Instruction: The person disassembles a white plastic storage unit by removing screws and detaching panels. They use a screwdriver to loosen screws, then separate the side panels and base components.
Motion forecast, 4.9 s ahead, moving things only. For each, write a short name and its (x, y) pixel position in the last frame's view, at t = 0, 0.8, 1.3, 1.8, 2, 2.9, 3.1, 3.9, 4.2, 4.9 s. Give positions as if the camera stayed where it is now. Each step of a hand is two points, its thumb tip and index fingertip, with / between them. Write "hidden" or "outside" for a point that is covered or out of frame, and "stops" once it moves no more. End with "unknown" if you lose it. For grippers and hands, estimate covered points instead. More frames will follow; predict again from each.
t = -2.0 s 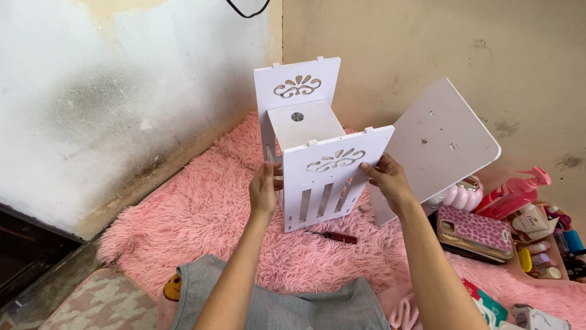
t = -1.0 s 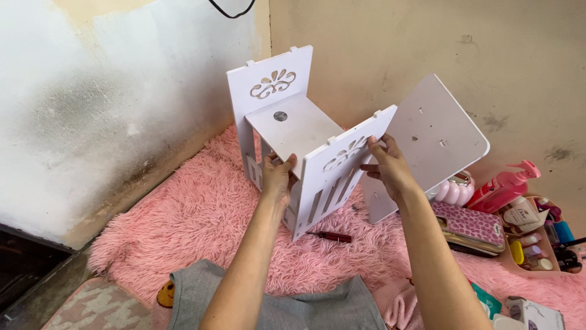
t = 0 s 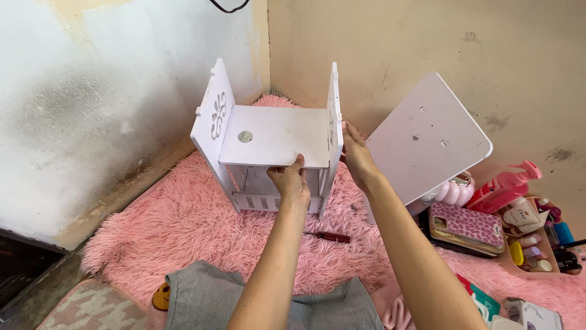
white shelf panel with round sticker: (277, 137) (277, 138) (278, 139) (278, 139) (278, 139) (280, 140) (278, 139) (277, 138) (274, 136) (264, 142)
left hand: (302, 158)/(280, 159) (310, 156)/(308, 158) (311, 157)/(313, 157) (311, 157)/(311, 155) (311, 157)/(311, 154) (305, 156)/(310, 159) (304, 155)/(309, 157) (311, 163)/(316, 180) (306, 144)/(305, 154) (314, 117)/(312, 112)
right hand: (342, 125)/(334, 117) (314, 178)/(334, 152) (325, 172)/(333, 153) (326, 171)/(331, 154) (327, 171)/(332, 157) (327, 172)/(334, 162) (327, 171)/(332, 162) (328, 182)/(343, 148) (338, 173)/(338, 145) (330, 139)/(325, 125)

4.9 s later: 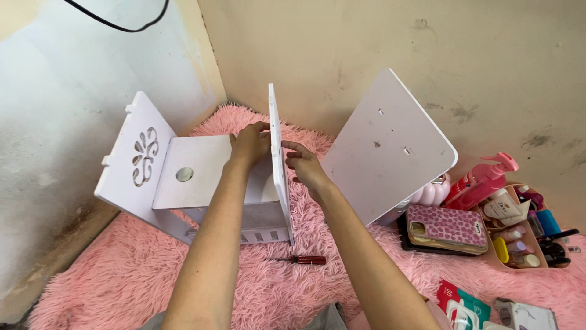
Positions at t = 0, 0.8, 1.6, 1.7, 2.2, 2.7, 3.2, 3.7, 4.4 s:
white plastic storage unit with cut-out side panels: (229, 197) (229, 197) (233, 194) (235, 193) (240, 194) (242, 194) (236, 196) (236, 206) (238, 200)
white shelf panel with round sticker: (218, 171) (222, 169) (231, 167) (232, 166) (240, 166) (241, 164) (232, 170) (228, 176) (237, 173)
left hand: (270, 136)/(269, 129) (278, 133)/(277, 129) (281, 132)/(281, 131) (282, 131)/(284, 130) (287, 131)/(290, 129) (280, 129)/(284, 124) (217, 144)/(216, 132) (173, 195)/(172, 185) (180, 192)/(176, 194)
right hand: (288, 161)/(283, 144) (289, 148)/(280, 143) (275, 114)/(277, 116) (277, 114)/(280, 116) (295, 114)/(295, 115) (295, 113)/(297, 114) (282, 123)/(295, 93) (226, 186)/(228, 155) (215, 215)/(198, 187)

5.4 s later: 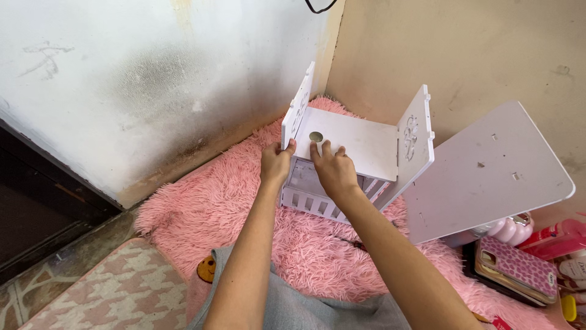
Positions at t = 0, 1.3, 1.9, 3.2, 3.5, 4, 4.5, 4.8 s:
left hand: (293, 140)/(291, 149) (292, 147)/(290, 146) (288, 144)/(286, 145) (355, 163)/(354, 162) (384, 167)/(377, 164) (386, 166)/(380, 165) (386, 166)/(383, 167) (384, 163)/(372, 159)
right hand: (329, 168)/(316, 143) (306, 152)/(298, 157) (318, 152)/(308, 158) (398, 182)/(405, 177) (395, 185)/(423, 173) (392, 182)/(402, 173) stops

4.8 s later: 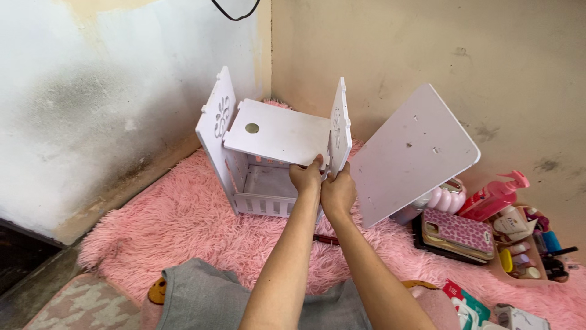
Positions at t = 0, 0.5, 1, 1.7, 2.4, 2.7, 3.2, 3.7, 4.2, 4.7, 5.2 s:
white shelf panel with round sticker: (280, 134) (282, 130) (287, 140) (282, 143) (279, 142) (276, 145) (277, 148) (281, 150) (282, 147) (284, 147) (279, 142)
left hand: (320, 156)/(310, 154) (322, 155)/(310, 151) (307, 153)/(313, 158) (299, 156)/(307, 163) (313, 122)/(305, 123) (319, 118)/(315, 114) (325, 115)/(316, 118) (328, 118)/(321, 123) (327, 117)/(323, 127) (327, 120)/(322, 119) (308, 148)/(287, 137)
right hand: (330, 176)/(338, 167) (331, 175)/(340, 166) (336, 171)/(345, 165) (327, 175)/(338, 165) (347, 112)/(342, 115) (344, 97)/(335, 100) (338, 78)/(332, 85) (345, 80)/(337, 88) (350, 83)/(337, 88) (353, 82)/(340, 84) (358, 97)/(349, 100)

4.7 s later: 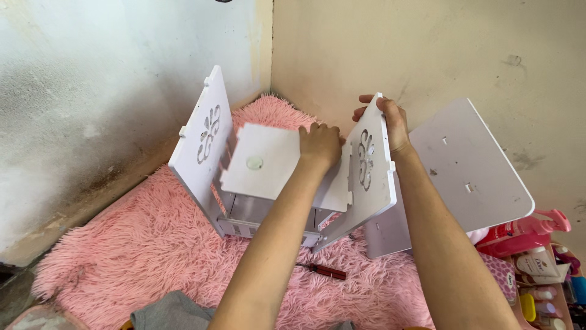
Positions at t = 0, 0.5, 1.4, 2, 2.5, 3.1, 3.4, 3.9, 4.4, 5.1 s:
white shelf panel with round sticker: (287, 166) (282, 167) (287, 151) (266, 139) (278, 145) (288, 170) (283, 183) (306, 198) (402, 221) (447, 232)
left hand: (342, 139)/(335, 135) (316, 177)/(292, 161) (315, 172)/(312, 169) (291, 167)/(287, 164) (296, 181)/(293, 185) (286, 213)/(283, 206) (274, 222)/(270, 214) (280, 228)/(274, 212) (344, 244)/(342, 225) (401, 252)/(389, 213)
right hand: (381, 100)/(362, 98) (387, 124)/(372, 119) (354, 195)/(357, 190) (365, 191)/(368, 187) (350, 211)/(365, 200) (325, 235)/(336, 231) (308, 212)/(337, 173) (351, 195)/(351, 185) (467, 224)/(463, 208) (493, 236)/(496, 233)

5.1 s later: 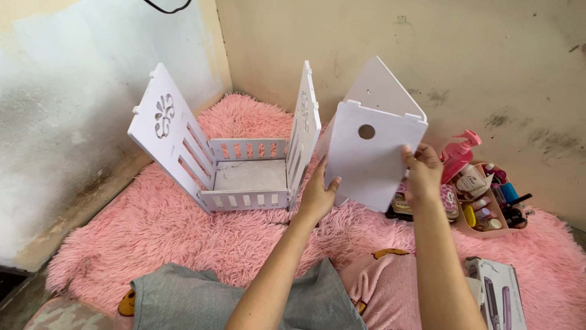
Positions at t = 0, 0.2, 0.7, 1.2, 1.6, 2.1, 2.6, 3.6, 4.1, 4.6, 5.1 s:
white shelf panel with round sticker: (372, 155) (358, 152) (333, 155) (334, 155) (342, 159) stops
left hand: (340, 179)/(325, 151) (338, 181)/(325, 159) (331, 195)/(330, 176) (328, 200)/(327, 181) (312, 210)/(309, 193) (278, 215)/(273, 199) (227, 199)/(216, 197) (184, 190)/(182, 182) (230, 202)/(220, 188) (262, 201)/(268, 194) (258, 199)/(268, 195)
right hand: (404, 149)/(406, 146) (378, 154)/(386, 153) (346, 165)/(353, 165) (344, 166)/(351, 166) (350, 172)/(361, 169) (344, 175)/(363, 167) (297, 186)/(314, 167) (304, 176)/(310, 180) (288, 192)/(304, 182) (292, 209)/(300, 197) (292, 204)/(298, 200)

